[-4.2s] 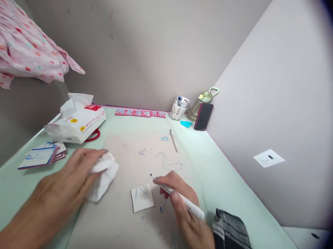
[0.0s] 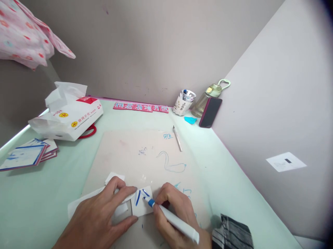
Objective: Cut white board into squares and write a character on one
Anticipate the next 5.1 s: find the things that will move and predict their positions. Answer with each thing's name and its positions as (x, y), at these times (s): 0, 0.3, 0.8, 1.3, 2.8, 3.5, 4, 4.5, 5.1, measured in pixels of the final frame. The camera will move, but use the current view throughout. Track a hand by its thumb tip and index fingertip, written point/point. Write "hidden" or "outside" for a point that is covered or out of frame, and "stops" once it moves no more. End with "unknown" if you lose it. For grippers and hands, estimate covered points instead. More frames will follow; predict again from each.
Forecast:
white marker with blue tip: (171, 218) (168, 219) (172, 219) (168, 225) (172, 230) (169, 234) (178, 226) (175, 228) (172, 228)
right hand: (160, 205)/(163, 212) (156, 207)/(159, 213) (160, 203)/(166, 213) (156, 211)/(160, 219) (159, 213)/(164, 224) (156, 218)/(162, 228) (166, 208)/(170, 221) (161, 211)/(165, 223) (157, 213)/(164, 224)

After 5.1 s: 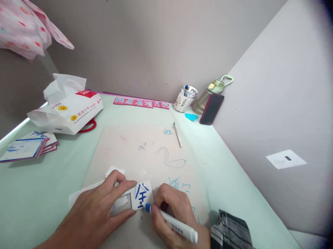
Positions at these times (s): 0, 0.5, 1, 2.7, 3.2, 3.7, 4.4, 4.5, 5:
white marker with blue tip: (170, 220) (170, 224) (177, 218) (194, 209) (188, 202) (192, 224) hidden hidden hidden
white marker cap: (121, 202) (120, 202) (120, 202) hidden (81, 178) (96, 182) (116, 187) (118, 189) (122, 194)
right hand: (156, 206)/(162, 216) (156, 208)/(161, 216) (162, 202)/(168, 214) (171, 181)/(163, 175) (170, 177)/(161, 167) (174, 182)/(162, 174) (148, 220)/(143, 208) (143, 220)/(139, 212) (135, 222)/(121, 218)

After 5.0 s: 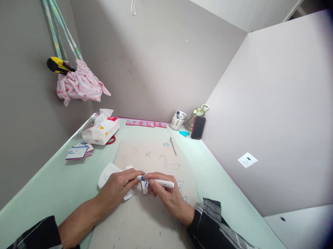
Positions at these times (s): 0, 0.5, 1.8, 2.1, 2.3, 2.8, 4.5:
white marker with blue tip: (158, 182) (163, 179) (184, 112) stops
crumpled white tissue: (113, 179) (113, 179) (123, 179) (129, 164) (136, 167) (152, 175) (191, 152)
white and red tissue pack: (102, 130) (102, 130) (102, 130) (102, 130) (102, 130) (102, 130) (100, 118)
left hand: (138, 178)/(145, 178) (141, 182)/(150, 180) (118, 182)/(126, 168) (131, 168)/(129, 167) (137, 170)/(133, 162) (144, 177)/(146, 168) (107, 125)/(93, 117)
right hand: (150, 180)/(143, 181) (154, 178)/(146, 182) (185, 114)/(186, 114) (177, 136)/(168, 143) (169, 150)/(156, 158) (152, 173)/(152, 167) (192, 155)/(190, 151)

